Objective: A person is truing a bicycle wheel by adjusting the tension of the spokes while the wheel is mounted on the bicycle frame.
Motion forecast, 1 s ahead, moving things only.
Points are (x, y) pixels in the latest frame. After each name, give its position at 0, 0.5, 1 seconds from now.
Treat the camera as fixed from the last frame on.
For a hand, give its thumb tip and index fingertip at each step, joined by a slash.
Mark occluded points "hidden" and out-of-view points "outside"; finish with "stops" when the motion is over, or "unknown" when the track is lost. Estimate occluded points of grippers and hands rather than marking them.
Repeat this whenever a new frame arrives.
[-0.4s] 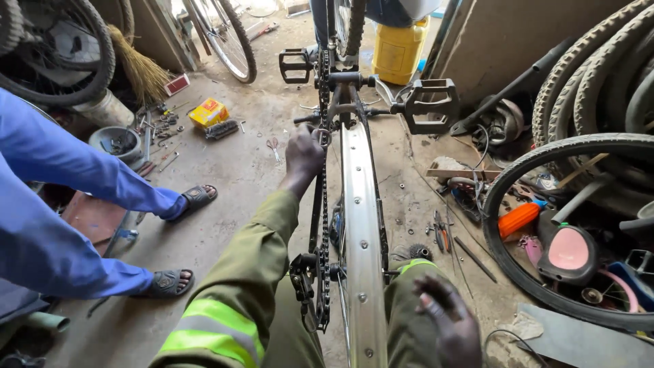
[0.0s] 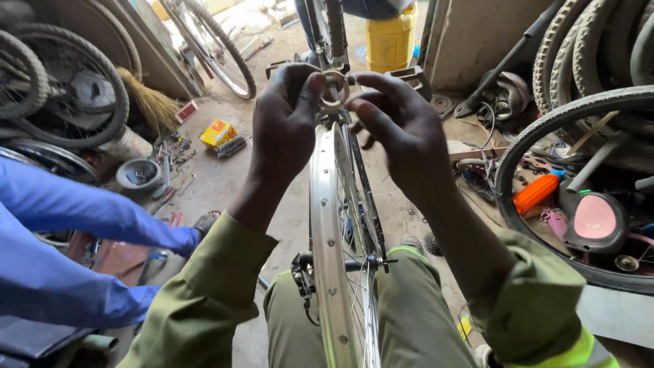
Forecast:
round metal spoke wrench: (333, 90) (357, 129) (354, 135)
silver bicycle wheel without tire: (341, 250) (329, 244) (337, 235)
left hand: (318, 82)/(324, 79) (305, 132)/(314, 132) (318, 154)/(324, 138)
right hand: (360, 116)/(357, 85) (365, 118)/(362, 115) (352, 155)/(355, 146)

